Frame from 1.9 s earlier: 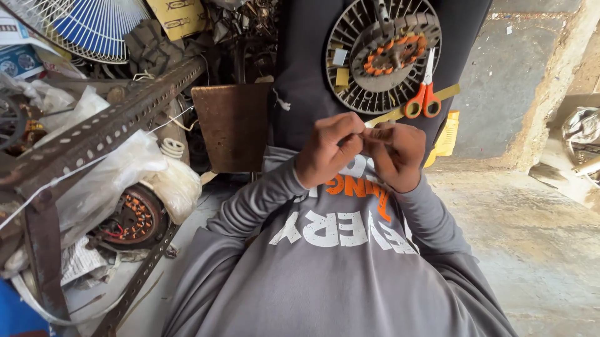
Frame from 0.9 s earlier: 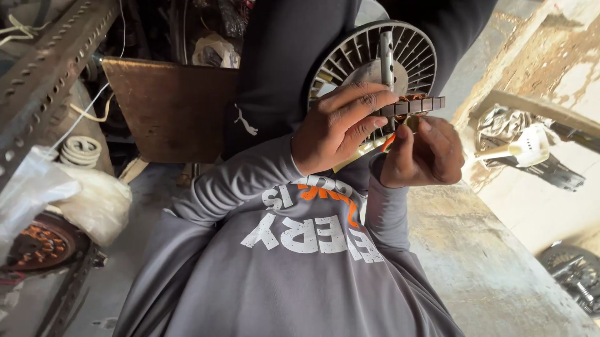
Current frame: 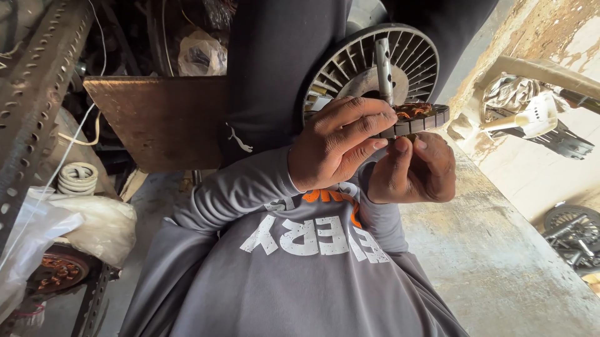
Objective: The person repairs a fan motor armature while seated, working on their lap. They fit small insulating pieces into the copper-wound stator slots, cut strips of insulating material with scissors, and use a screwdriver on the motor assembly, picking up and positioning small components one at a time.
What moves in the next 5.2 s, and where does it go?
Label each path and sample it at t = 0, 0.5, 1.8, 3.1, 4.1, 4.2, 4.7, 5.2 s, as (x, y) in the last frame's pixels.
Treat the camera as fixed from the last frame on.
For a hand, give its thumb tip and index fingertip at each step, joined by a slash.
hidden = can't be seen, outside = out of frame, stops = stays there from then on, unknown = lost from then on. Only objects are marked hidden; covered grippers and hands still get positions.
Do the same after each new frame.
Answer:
copper-wound stator with shaft: (403, 119) (402, 114) (395, 118) (403, 150) (460, 220) stops
orange-handled scissors: hidden hidden hidden hidden (440, 160) (439, 160) (441, 147) (371, 231)
small yellowish insulation piece: (411, 138) hidden (399, 127) hidden hidden hidden hidden hidden
small yellowish insulation piece: (345, 142) (345, 142) (345, 142) (345, 142) (345, 142) (344, 137) (357, 209) (371, 232)
left hand: (385, 143)/(394, 116) (382, 137)/(393, 110) (392, 152)/(385, 125) (400, 146)/(401, 124) (351, 149)/(346, 124) (349, 143)/(344, 121) (351, 197)/(363, 205) (364, 227)/(369, 225)
right hand: (407, 138)/(417, 143) (407, 130)/(418, 132) (402, 145)/(426, 127) (415, 139)/(437, 122) (415, 167)/(433, 162) (415, 167)/(434, 158) (427, 150)/(444, 138) (366, 236)/(361, 215)

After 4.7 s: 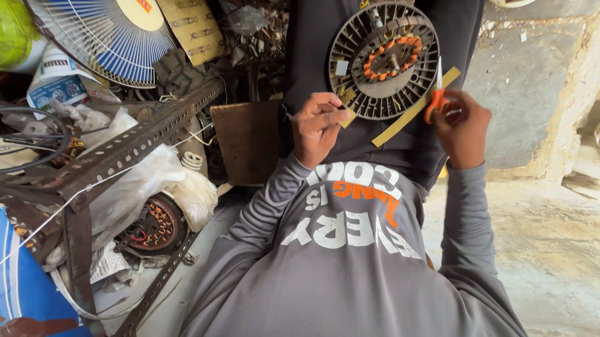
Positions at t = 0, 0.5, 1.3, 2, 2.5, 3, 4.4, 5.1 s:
orange-handled scissors: (439, 96) (376, 161) (374, 152) (377, 152) (428, 98) (409, 93) (419, 89) (419, 89)
small yellowish insulation piece: (347, 118) (359, 131) (358, 125) (359, 126) (355, 128) (360, 132) (363, 139) (356, 143)
left hand: (344, 115)/(350, 113) (355, 133)/(357, 128) (356, 125)/(343, 107) (358, 127)/(341, 123) (359, 130)/(356, 123) (359, 133)/(358, 137) (360, 141)/(359, 138) (354, 147)/(353, 145)
right hand: (436, 112)/(444, 93) (384, 183)/(374, 159) (381, 172)/(371, 147) (384, 172)/(376, 150) (423, 111)/(446, 91) (405, 108)/(410, 104) (367, 142)/(365, 141) (363, 147)/(359, 145)

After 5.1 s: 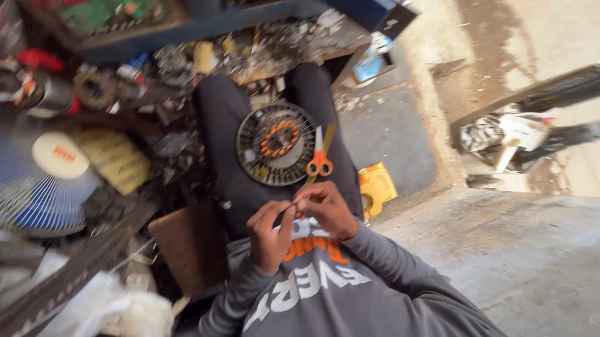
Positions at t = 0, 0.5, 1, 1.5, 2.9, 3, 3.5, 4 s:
small yellowish insulation piece: (293, 202) (306, 200) (308, 202) (308, 204) (312, 200) (313, 199) (305, 195) (308, 195)
left hand: (291, 205)/(289, 204) (303, 200)/(299, 198) (301, 202)/(302, 201) (301, 206)/(302, 203) (305, 201)/(307, 197) (308, 199)/(307, 197) (301, 190)/(300, 191) (306, 191)/(305, 191)
right hand: (301, 204)/(298, 203) (314, 199)/(310, 196) (316, 203)/(312, 200) (314, 207)/(311, 203) (314, 201)/(316, 200) (315, 199)/(316, 199) (314, 196)/(309, 197) (310, 198)/(310, 198)

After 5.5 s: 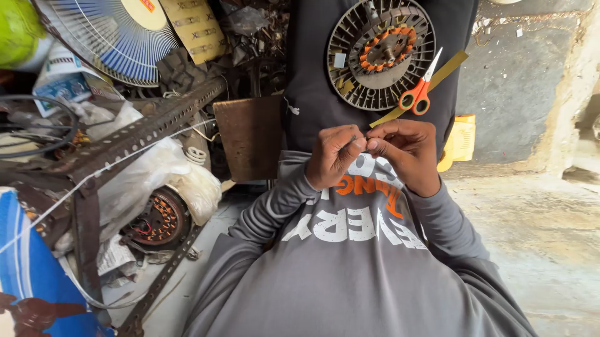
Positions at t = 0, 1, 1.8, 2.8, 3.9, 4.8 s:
small yellowish insulation piece: (366, 140) (375, 155) (378, 160) (373, 151) (374, 139) (369, 136)
left hand: (364, 140)/(357, 148) (375, 155)/(370, 152) (382, 165)/(375, 157) (372, 150)/(368, 150) (373, 137)/(369, 137) (367, 136)/(365, 135)
right hand: (369, 143)/(371, 136) (382, 160)/(380, 154) (386, 160)/(383, 157) (379, 150)/(377, 149) (378, 139)/(374, 142) (368, 142)/(367, 141)

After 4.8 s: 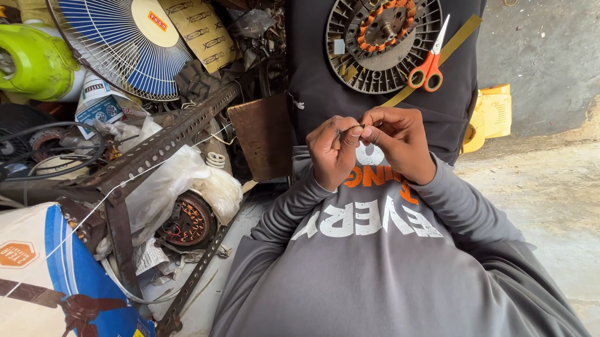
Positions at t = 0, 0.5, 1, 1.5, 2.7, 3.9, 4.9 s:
copper-wound stator with shaft: (385, 24) (385, 24) (385, 24) (385, 24) (385, 24) (374, 47) (370, 52)
small yellowish insulation piece: (362, 125) (359, 126) (343, 125) (347, 120) (332, 63) (339, 43) hidden
left hand: (359, 126)/(358, 125) (354, 122)/(355, 128) (345, 129)/(342, 130) (339, 122)/(338, 122) (326, 63)/(324, 67) (328, 51)/(322, 27) (332, 48)/(306, 24)
right hand: (362, 132)/(361, 131) (359, 131)/(362, 129) (351, 127)/(353, 127) (353, 122)/(355, 119) (333, 71)/(335, 58) (339, 40)/(346, 35) (341, 39)/(350, 20)

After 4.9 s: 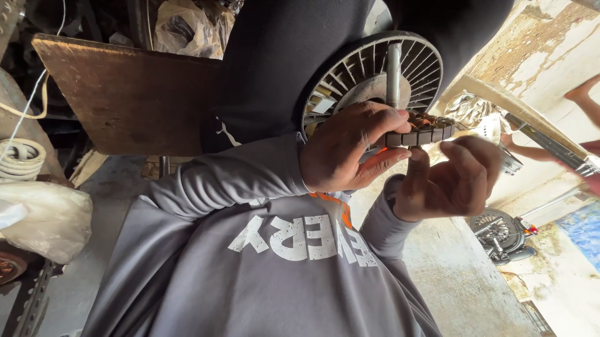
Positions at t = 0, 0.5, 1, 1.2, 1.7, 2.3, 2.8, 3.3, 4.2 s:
copper-wound stator with shaft: (411, 132) (409, 133) (401, 128) (401, 128) (409, 127) (398, 129) (406, 133) (417, 112) (467, 152)
left hand: (407, 162)/(405, 119) (402, 151)/(390, 144) (393, 144)/(375, 149) (390, 137)/(379, 147) (402, 148)/(384, 138) (402, 150)/(399, 91) (402, 160)/(393, 114) (435, 129)/(438, 105) (351, 192)/(353, 189)
right hand: (417, 143)/(452, 145) (414, 147)/(435, 132) (406, 148)/(429, 135) (404, 144)/(429, 134) (408, 144)/(434, 134) (415, 140)/(435, 130) (423, 149)/(458, 130) (440, 118)/(458, 95) (387, 178)/(391, 181)

